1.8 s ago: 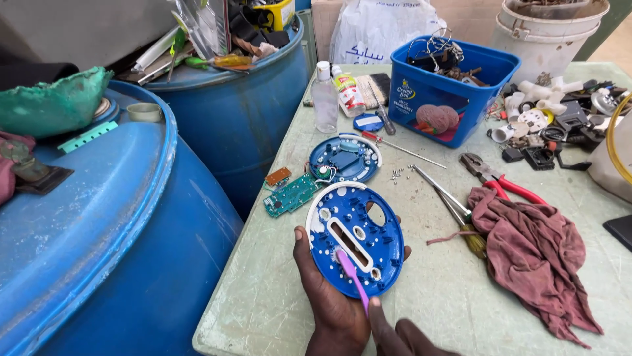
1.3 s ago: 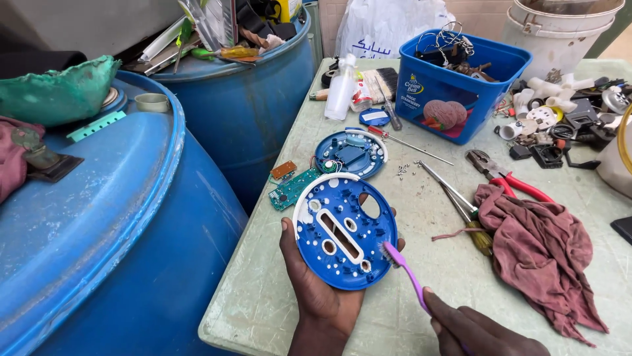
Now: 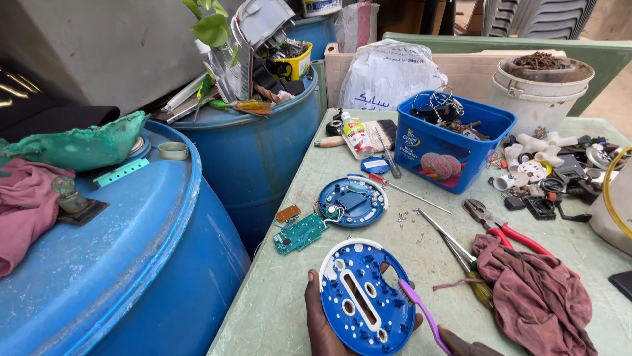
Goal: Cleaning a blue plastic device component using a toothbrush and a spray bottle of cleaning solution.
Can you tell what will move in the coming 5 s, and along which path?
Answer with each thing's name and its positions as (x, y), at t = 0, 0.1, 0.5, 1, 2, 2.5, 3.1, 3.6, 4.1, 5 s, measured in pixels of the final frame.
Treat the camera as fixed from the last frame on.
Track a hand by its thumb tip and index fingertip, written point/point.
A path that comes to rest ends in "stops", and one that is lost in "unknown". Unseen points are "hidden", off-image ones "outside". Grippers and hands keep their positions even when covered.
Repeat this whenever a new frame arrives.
round blue and white plastic casing with slot: (366, 296) (366, 298) (369, 298) (372, 295) (359, 284) (361, 290) (366, 293) (363, 288) (365, 294) (372, 295)
purple toothbrush: (433, 323) (435, 324) (422, 309) (390, 288) (386, 310) (384, 321) (416, 280) (420, 278) (405, 294) (412, 284)
left hand: (311, 270)/(347, 262) (310, 271)/(343, 264) (311, 270)/(348, 262) (318, 271)/(359, 263) (308, 266)/(347, 252) (313, 264)/(359, 244) (310, 263)/(350, 251) (310, 261)/(351, 247) (311, 261)/(348, 246) (314, 262)/(362, 252)
right hand: (450, 355)/(435, 325) outside/(434, 331) (451, 336)/(430, 303) (405, 337)/(396, 293) unknown

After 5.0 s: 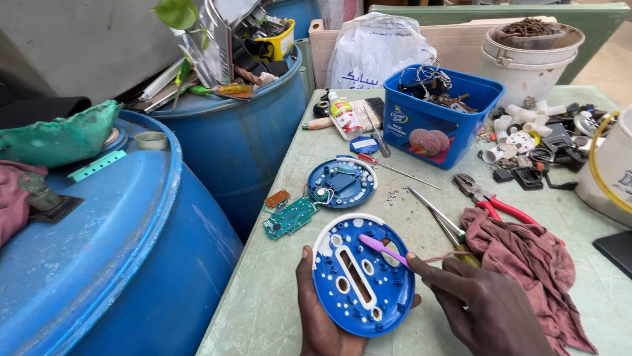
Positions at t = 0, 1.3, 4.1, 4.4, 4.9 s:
round blue and white plastic casing with slot: (363, 275) (351, 265) (343, 259) (344, 257) (337, 254)
purple toothbrush: (405, 261) (416, 259) (380, 282) (379, 279) (368, 275)
left hand: (303, 246)/(352, 232) (293, 239)/(325, 237) (276, 245)/(315, 216) (283, 250)/(325, 221) (283, 251)/(324, 223)
right hand: (440, 287)/(411, 264) (452, 299)/(428, 272) (395, 310)/(411, 300) (390, 318)/(398, 293) (389, 313)/(380, 279)

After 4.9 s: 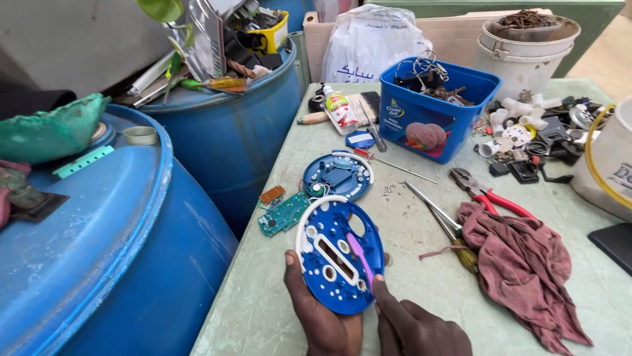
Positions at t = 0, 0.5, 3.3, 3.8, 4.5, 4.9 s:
round blue and white plastic casing with slot: (341, 255) (349, 266) (340, 260) (347, 242) (391, 221) (406, 241)
purple toothbrush: (372, 277) (395, 276) (317, 287) (436, 219) (443, 182) (457, 188)
left hand: (286, 252)/(327, 224) (293, 245)/(339, 222) (301, 257)/(301, 247) (286, 220)/(339, 192) (350, 183)/(402, 184) (372, 196)/(427, 206)
right hand: (393, 316)/(385, 281) (406, 316)/(386, 281) (337, 321)/(324, 285) (462, 255)/(451, 223) (459, 184)/(449, 179) (461, 186)/(455, 184)

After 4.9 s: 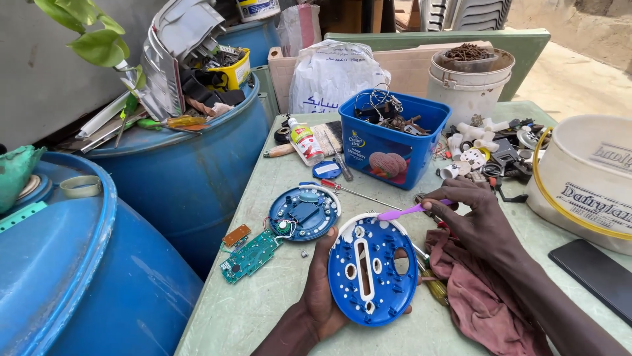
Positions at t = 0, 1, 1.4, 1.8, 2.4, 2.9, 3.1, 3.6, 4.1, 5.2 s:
round blue and white plastic casing with slot: (372, 269) (380, 276) (377, 272) (380, 265) (378, 250) (379, 239) (372, 230) (342, 218) (336, 218) (327, 222)
purple toothbrush: (419, 208) (410, 211) (405, 216) (418, 213) (407, 208) (423, 198) (420, 204) (399, 242) (377, 279) (374, 273)
left hand: (333, 225)/(391, 230) (341, 234)/(394, 236) (338, 232)/(394, 235) (341, 222)/(395, 225) (323, 214)/(368, 211) (320, 213)/(376, 208) (314, 209)/(369, 203) (291, 205)/(336, 189) (298, 217)/(329, 196) (295, 225)/(317, 202)
right hand: (422, 206)/(417, 204) (414, 208)/(408, 209) (409, 213)/(404, 214) (419, 211)/(414, 212) (413, 225)/(410, 249) (419, 220)/(404, 232) (425, 217)/(410, 232) (413, 250)/(407, 242) (395, 314)/(383, 276) (387, 304)/(375, 274)

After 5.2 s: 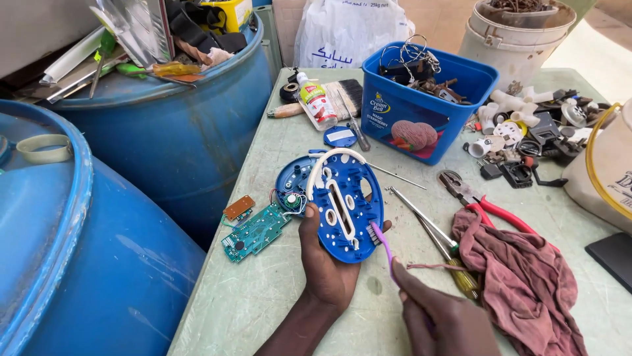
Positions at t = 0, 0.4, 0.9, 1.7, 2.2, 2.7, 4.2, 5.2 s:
round blue and white plastic casing with slot: (345, 206) (345, 211) (351, 214) (350, 211) (341, 206) (344, 212) (348, 219) (347, 213)
purple toothbrush: (392, 262) (424, 263) (429, 243) (425, 243) (403, 262) (421, 234) (404, 259) (416, 241)
left hand: (309, 210)/(332, 180) (294, 208)/(329, 175) (296, 205)/(334, 177) (297, 203)/(330, 177) (291, 201)/(323, 173) (290, 200)/(327, 168) (303, 202)/(346, 175) (331, 210)/(341, 176)
right hand: (405, 297)/(392, 263) (447, 288)/(431, 259) (470, 264)/(443, 238) (448, 275)/(426, 253) (425, 293)/(411, 268) (436, 264)/(426, 238) (421, 290)/(407, 262) (430, 276)/(414, 260)

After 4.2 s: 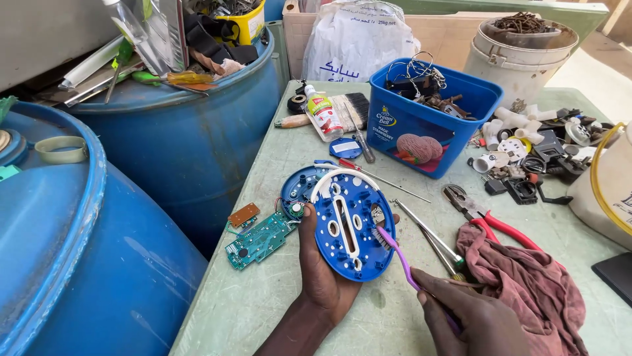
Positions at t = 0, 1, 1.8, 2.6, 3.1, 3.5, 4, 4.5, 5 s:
round blue and white plastic casing with slot: (353, 225) (352, 220) (396, 263) (389, 277) (388, 273) (389, 275) (383, 276) (389, 275) (393, 276)
purple toothbrush: (407, 269) (420, 250) (460, 237) (436, 277) (410, 286) (390, 303) (415, 274) (429, 280) (415, 304)
left hand: (308, 207)/(351, 182) (336, 216)/(346, 183) (358, 219)/(353, 192) (404, 318)/(372, 203) (401, 329)/(368, 206) (398, 327)/(365, 205) (399, 331)/(363, 202) stops
right hand: (424, 301)/(410, 271) (433, 286)/(418, 269) (444, 253)/(429, 246) (454, 300)/(434, 266) (430, 321)/(407, 291) (428, 320)/(401, 296) (427, 311)/(402, 285) (446, 311)/(423, 289) (451, 324)/(427, 299)

